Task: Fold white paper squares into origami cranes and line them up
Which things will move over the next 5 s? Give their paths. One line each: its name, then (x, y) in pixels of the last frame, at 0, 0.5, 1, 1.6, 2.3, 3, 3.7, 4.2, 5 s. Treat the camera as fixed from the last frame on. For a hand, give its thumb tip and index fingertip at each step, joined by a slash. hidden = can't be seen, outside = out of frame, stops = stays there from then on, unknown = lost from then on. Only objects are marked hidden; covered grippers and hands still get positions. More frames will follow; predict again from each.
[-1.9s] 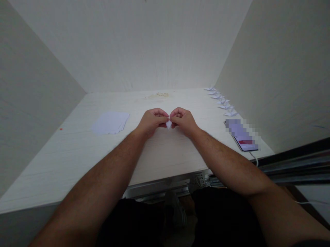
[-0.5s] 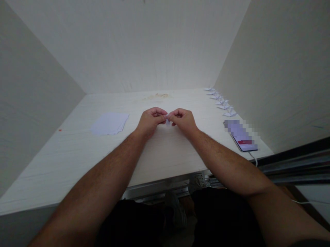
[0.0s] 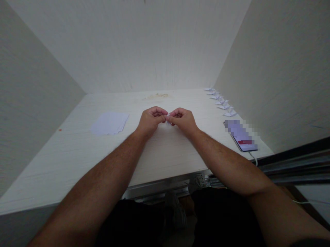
left hand: (169, 117)/(166, 115) (168, 115)/(167, 114) (168, 115)/(166, 113) (168, 118)/(167, 117) (165, 114)/(162, 113) (164, 113)/(164, 113) (164, 116)/(161, 116) (167, 116)/(163, 116) (168, 117)/(165, 114)
right hand: (164, 118)/(171, 117) (167, 115)/(171, 116) (168, 115)/(172, 113) (165, 118)/(171, 115) (169, 111)/(172, 115) (169, 114)/(171, 110) (166, 119)/(169, 116) (165, 119)/(166, 118) (167, 116)/(171, 115)

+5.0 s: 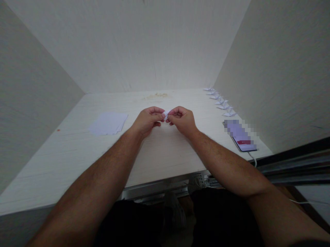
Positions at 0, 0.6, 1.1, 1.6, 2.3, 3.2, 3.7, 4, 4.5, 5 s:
left hand: (167, 117)/(163, 114) (170, 116)/(165, 114) (168, 117)/(167, 115) (168, 120)/(166, 118) (167, 115)/(165, 115) (165, 121)/(166, 118) (166, 121)/(168, 117) (167, 121)/(168, 118) stops
right hand: (166, 116)/(170, 115) (167, 114)/(171, 113) (166, 114)/(172, 114) (168, 115)/(171, 115) (167, 115)/(169, 114) (166, 119)/(166, 120) (165, 120)/(166, 121) (165, 120)/(166, 121) (166, 120)/(166, 121) (169, 119)/(169, 121)

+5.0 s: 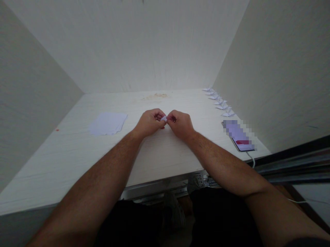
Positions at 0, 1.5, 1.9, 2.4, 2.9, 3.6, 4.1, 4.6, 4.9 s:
left hand: (167, 123)/(165, 120) (166, 118)/(164, 118) (167, 118)/(164, 118) (166, 117)/(164, 118) (166, 120)/(165, 115) (169, 117)/(164, 117) (167, 116)/(162, 117) stops

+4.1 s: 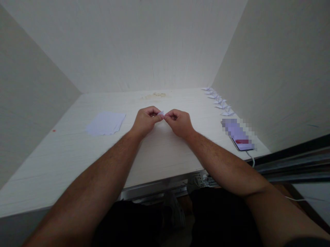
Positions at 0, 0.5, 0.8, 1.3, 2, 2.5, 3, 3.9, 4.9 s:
folded white paper crane: (161, 114) (161, 114) (160, 113) (156, 108) (163, 111) (166, 114) stops
left hand: (166, 115)/(161, 116) (165, 116)/(162, 116) (165, 116)/(162, 117) (161, 110)/(157, 113) (168, 116)/(163, 112) (168, 115)/(166, 113) (163, 114)/(161, 108) (164, 112)/(164, 109) (169, 116)/(163, 112)
right hand: (164, 116)/(166, 120) (163, 117)/(165, 120) (163, 117)/(165, 121) (165, 118)/(167, 121) (166, 113)/(169, 111) stops

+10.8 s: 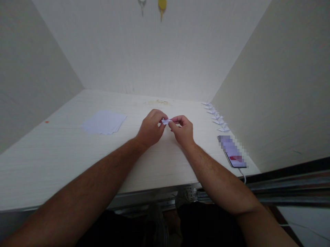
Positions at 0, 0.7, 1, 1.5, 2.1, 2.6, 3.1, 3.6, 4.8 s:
left hand: (163, 122)/(167, 122) (166, 126)/(167, 121) (170, 123)/(166, 121) (170, 129)/(168, 123) (169, 124)/(165, 123) (170, 124)/(169, 123) (168, 125)/(169, 123) (168, 121)/(167, 123) (169, 128)/(168, 124)

